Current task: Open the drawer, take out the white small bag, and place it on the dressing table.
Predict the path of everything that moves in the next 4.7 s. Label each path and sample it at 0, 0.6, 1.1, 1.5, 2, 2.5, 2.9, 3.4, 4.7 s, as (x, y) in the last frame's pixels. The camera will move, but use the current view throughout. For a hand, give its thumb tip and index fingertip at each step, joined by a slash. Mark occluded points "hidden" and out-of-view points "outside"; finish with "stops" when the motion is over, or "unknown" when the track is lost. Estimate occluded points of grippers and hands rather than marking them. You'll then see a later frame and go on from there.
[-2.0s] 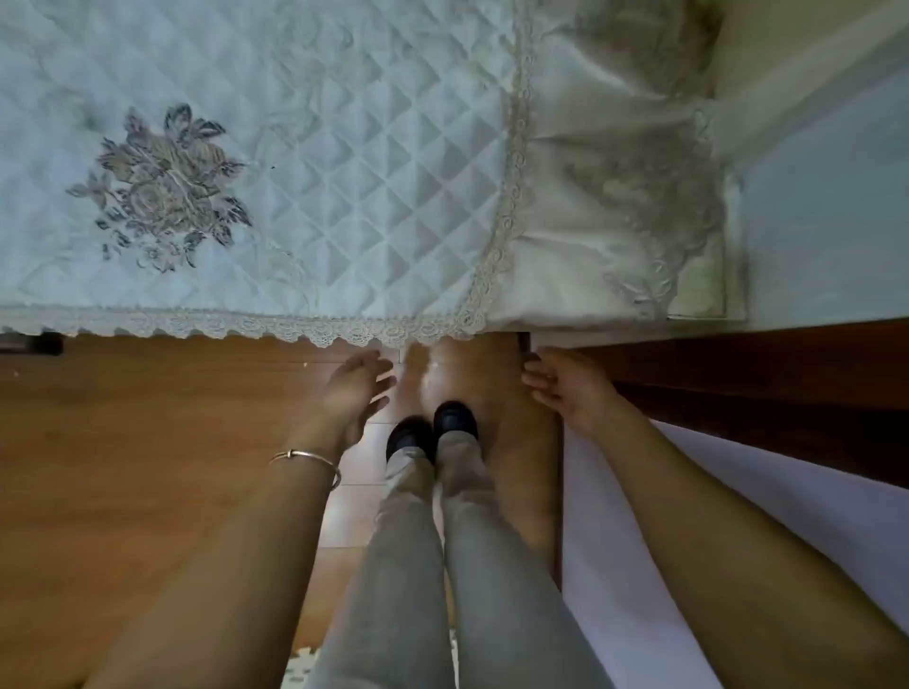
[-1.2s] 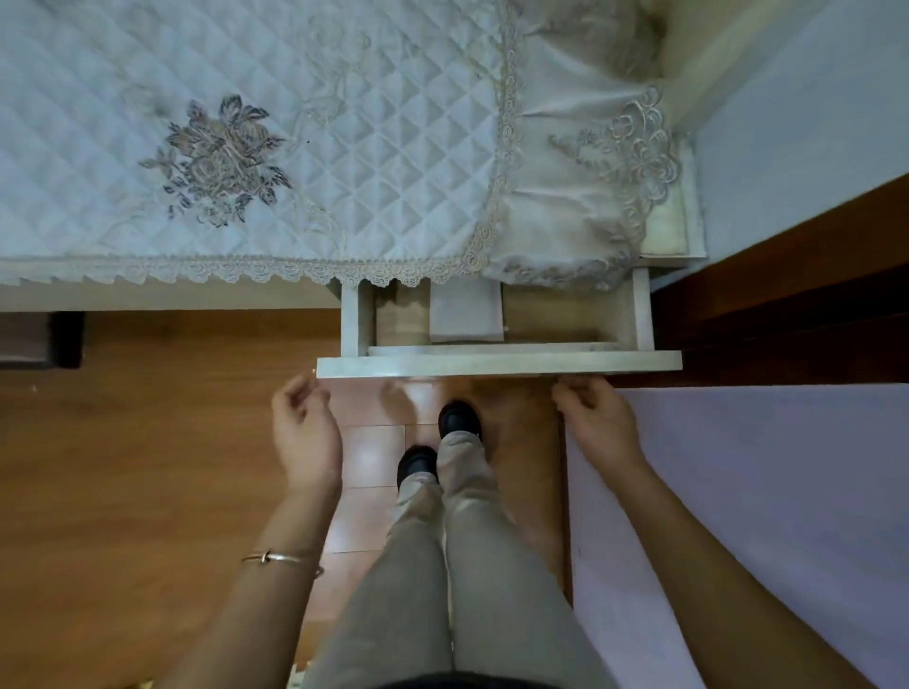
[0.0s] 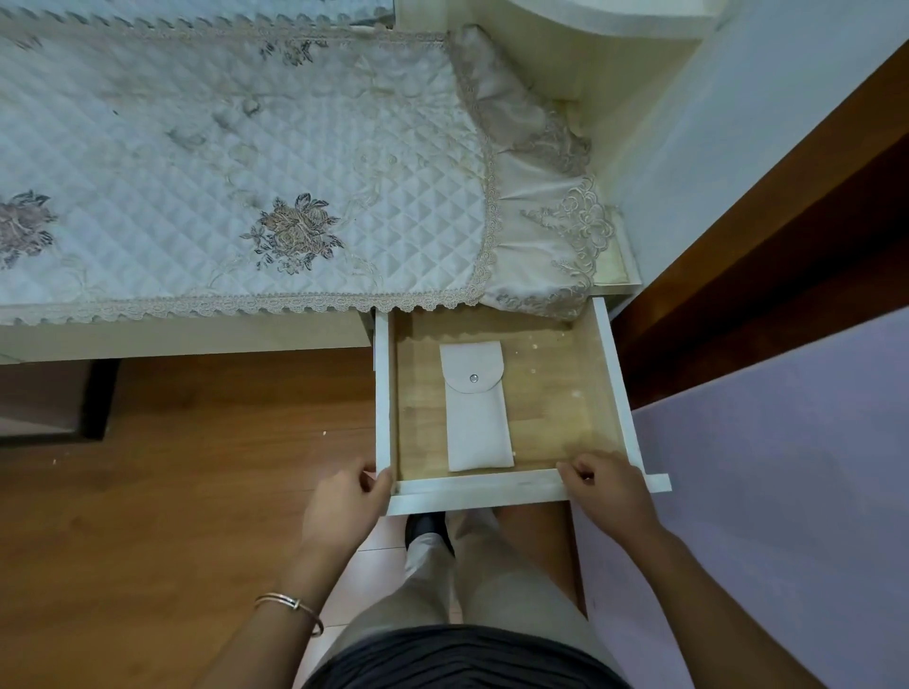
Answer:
small white drawer with wooden bottom: (518, 419) (503, 398) (503, 398) (503, 398) (503, 398) (503, 398) (503, 398) (505, 399) (494, 322)
white snap pouch: (476, 405) (476, 405) (483, 396) (447, 311) (397, 189) (383, 173) stops
left hand: (388, 463)/(384, 477) (390, 430)/(385, 421) (392, 407)/(379, 391) (389, 415)/(377, 401) (388, 424)/(389, 423) (385, 416)/(385, 418) (401, 450)/(386, 423) (404, 480)/(383, 432) (366, 348)/(371, 341)
right hand: (563, 464)/(583, 491) (501, 432)/(505, 419) (490, 402)/(502, 396) (461, 311)/(478, 298) (387, 229)/(408, 179) (379, 226)/(395, 180) (498, 447)/(498, 422) (529, 498)/(528, 467) (520, 319)/(515, 271)

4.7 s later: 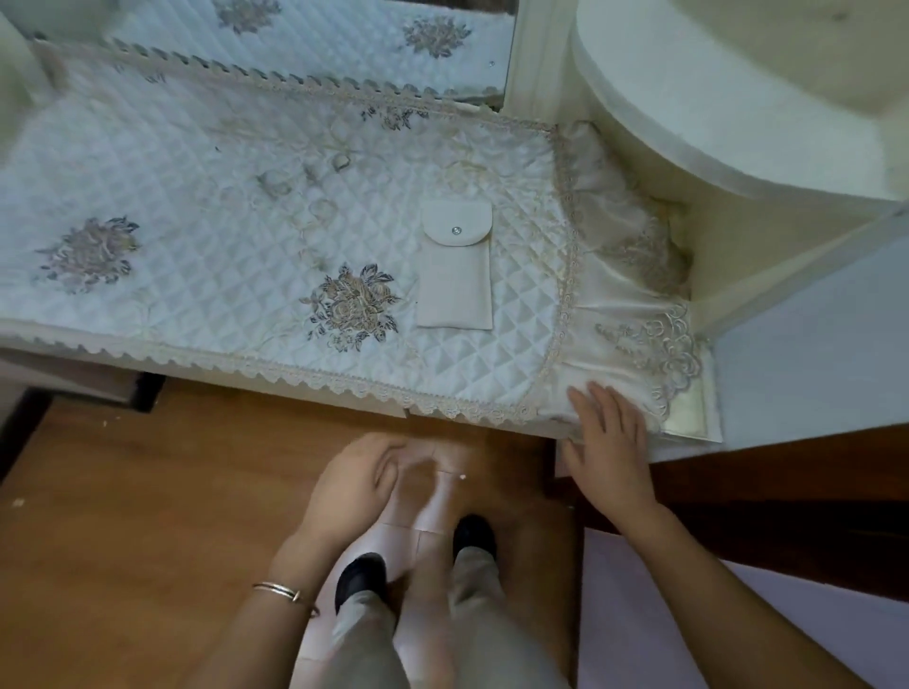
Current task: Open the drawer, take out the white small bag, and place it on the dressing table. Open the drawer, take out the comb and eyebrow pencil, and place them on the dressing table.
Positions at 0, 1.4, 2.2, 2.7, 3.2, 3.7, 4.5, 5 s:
wide white drawer: (227, 379) (227, 379) (209, 388) (211, 410) (157, 416) (120, 470) (148, 498) (148, 498)
yellow paddle-shaped comb: hidden hidden hidden (240, 373) (240, 373) (240, 373) (240, 373) (214, 434)
black eyebrow pencil: hidden hidden hidden (277, 384) (277, 384) (277, 384) (277, 384) (261, 518)
left hand: (395, 454)/(404, 440) (82, 527)/(92, 527) (129, 380)/(131, 374) (87, 440)/(105, 432) (62, 439)/(76, 415) (15, 503)/outside (79, 518)/(76, 529) (176, 482)/(169, 465)
right hand: (570, 446)/(576, 392) (322, 510)/(311, 513) (301, 410)/(315, 404) (266, 472)/(267, 468) (217, 463)/(252, 450) (191, 546)/(211, 552) (209, 552)/(233, 542) (262, 492)/(281, 488)

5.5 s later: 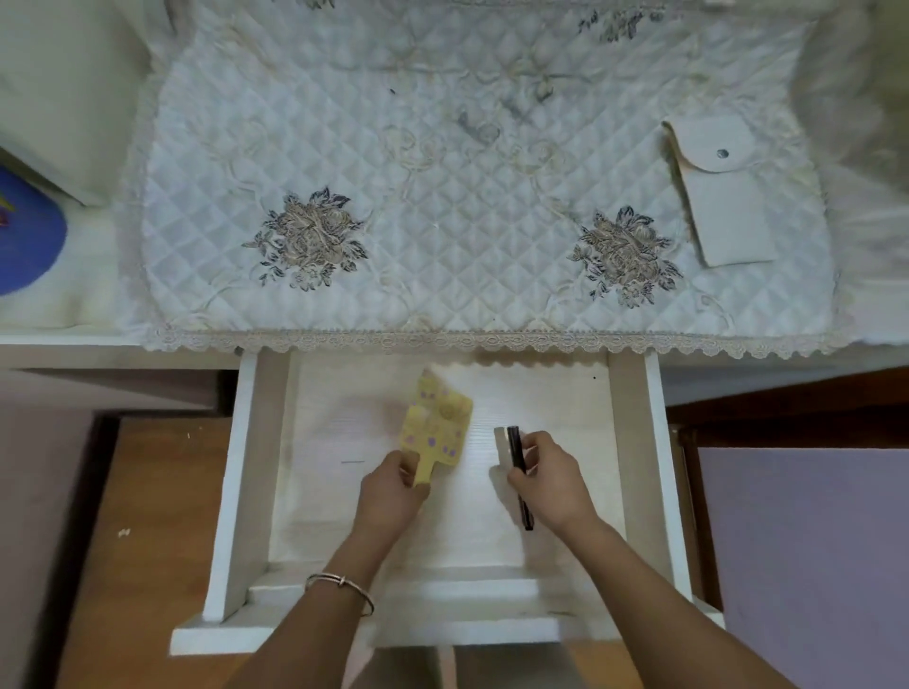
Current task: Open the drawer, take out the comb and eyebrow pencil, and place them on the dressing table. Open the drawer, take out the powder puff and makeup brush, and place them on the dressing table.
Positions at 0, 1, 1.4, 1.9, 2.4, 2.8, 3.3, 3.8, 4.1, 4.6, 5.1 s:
wide white drawer: (447, 497) (447, 497) (447, 497) (447, 497) (449, 483) (452, 395) (454, 358) (431, 359) stops
yellow paddle-shaped comb: (435, 426) (440, 180) stops
black eyebrow pencil: (520, 477) (552, 199) (541, 200) stops
left hand: (426, 482)/(419, 473) (452, 210)/(439, 212) (436, 234)/(419, 223) (364, 583)/(365, 609) (343, 607)/(350, 575) (346, 444)/(340, 369) (358, 368)/(351, 314) (332, 474)/(336, 446) outside/(273, 678) outside outside
right hand: (511, 466)/(519, 444) (559, 176)/(561, 168) (555, 204)/(566, 176) (539, 595)/(544, 575) (544, 606)/(549, 574) (539, 438)/(563, 353) (544, 365)/(549, 313) (548, 430)/(544, 389) (509, 567)/(504, 544) (314, 555)/(328, 546) (265, 559)/(264, 563)

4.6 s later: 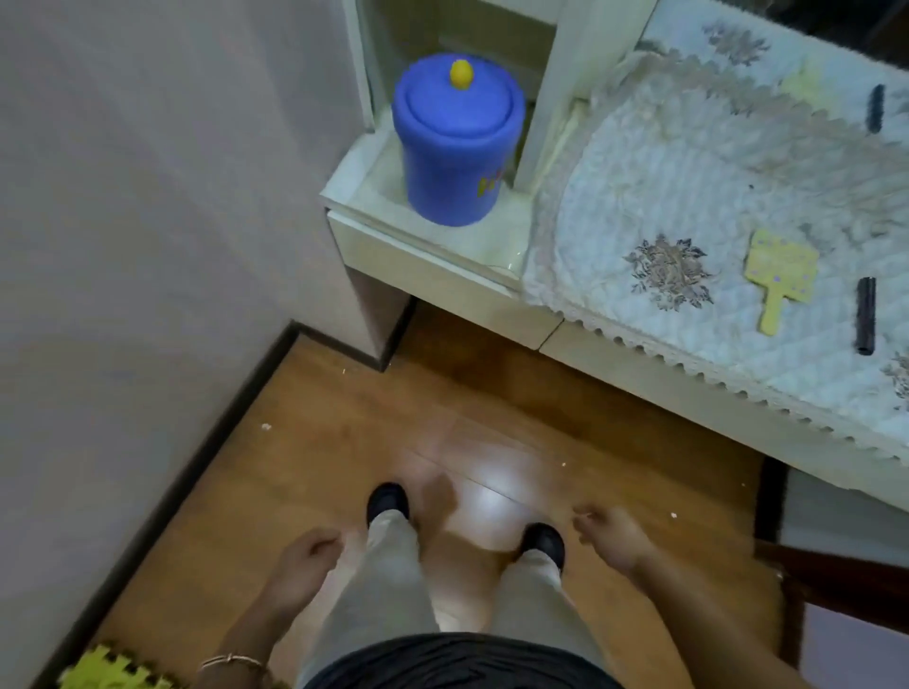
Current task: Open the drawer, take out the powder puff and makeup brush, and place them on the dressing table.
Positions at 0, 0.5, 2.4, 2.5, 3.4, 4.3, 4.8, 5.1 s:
small white drawer with wooden bottom: (438, 284) (438, 284) hidden (437, 317) (430, 295) (403, 359) stops
slim silver-pink makeup brush: hidden hidden hidden hidden (381, 97) (381, 97) (438, 223) (447, 255)
left hand: (331, 543)/(335, 545) (301, 465)/(300, 473) unknown
right hand: (578, 514)/(574, 513) (525, 498)/(524, 501) unknown

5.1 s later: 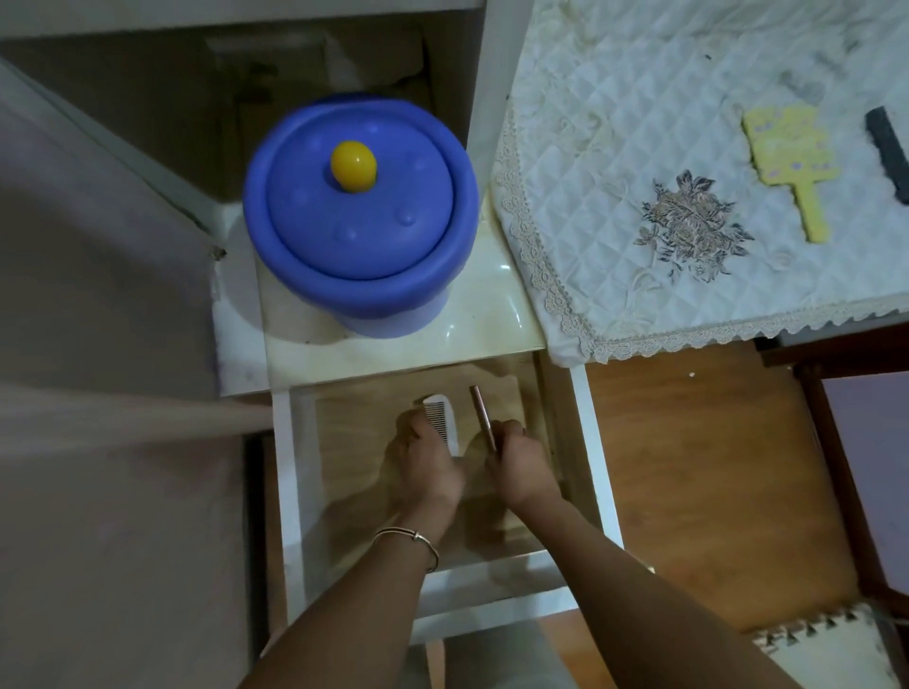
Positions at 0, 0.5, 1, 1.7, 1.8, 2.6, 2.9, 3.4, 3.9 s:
small white drawer with wooden bottom: (443, 500) (443, 500) (443, 500) (443, 500) (443, 500) (447, 478) (444, 424) (417, 383) (405, 393)
small white comb: (442, 425) (532, 353) (605, 192) stops
slim silver-pink makeup brush: (486, 426) (629, 319) (721, 177) (693, 215) stops
left hand: (458, 453)/(422, 421) (522, 359)/(521, 340) (602, 192)/(591, 160) (478, 449)/(491, 429) (418, 526)/(432, 511) (354, 609)/(367, 573) (336, 525)/(338, 460) (330, 418)/(311, 362) (337, 391)/(317, 345)
right hand: (494, 448)/(493, 431) (572, 365)/(566, 338) (701, 208)/(693, 200) (582, 461)/(569, 451) (552, 534)/(544, 524) (532, 574)/(541, 558) (512, 489)/(517, 410) (501, 389)/(522, 352) (501, 352)/(502, 329)

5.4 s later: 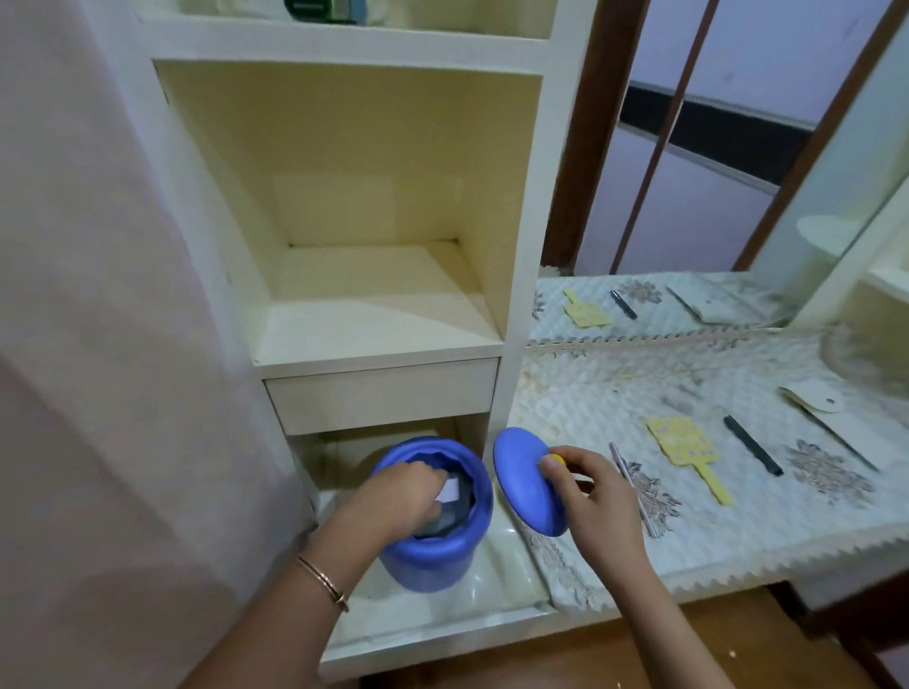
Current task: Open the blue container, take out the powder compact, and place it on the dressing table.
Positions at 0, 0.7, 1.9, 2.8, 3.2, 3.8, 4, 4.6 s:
blue lid with yellow knob: (531, 480) (415, 494) (451, 493) hidden hidden hidden hidden hidden
round white powder compact: (446, 490) (350, 468) (625, 540) outside outside outside outside outside
left hand: (439, 498)/(439, 480) (350, 483)/(330, 459) (619, 541)/(615, 518) outside outside (901, 427)/(908, 445) outside outside/(891, 427)
right hand: (543, 459)/(542, 459) (420, 476)/(420, 469) (657, 603)/(669, 559) outside outside outside/(894, 418) outside outside/(894, 401)

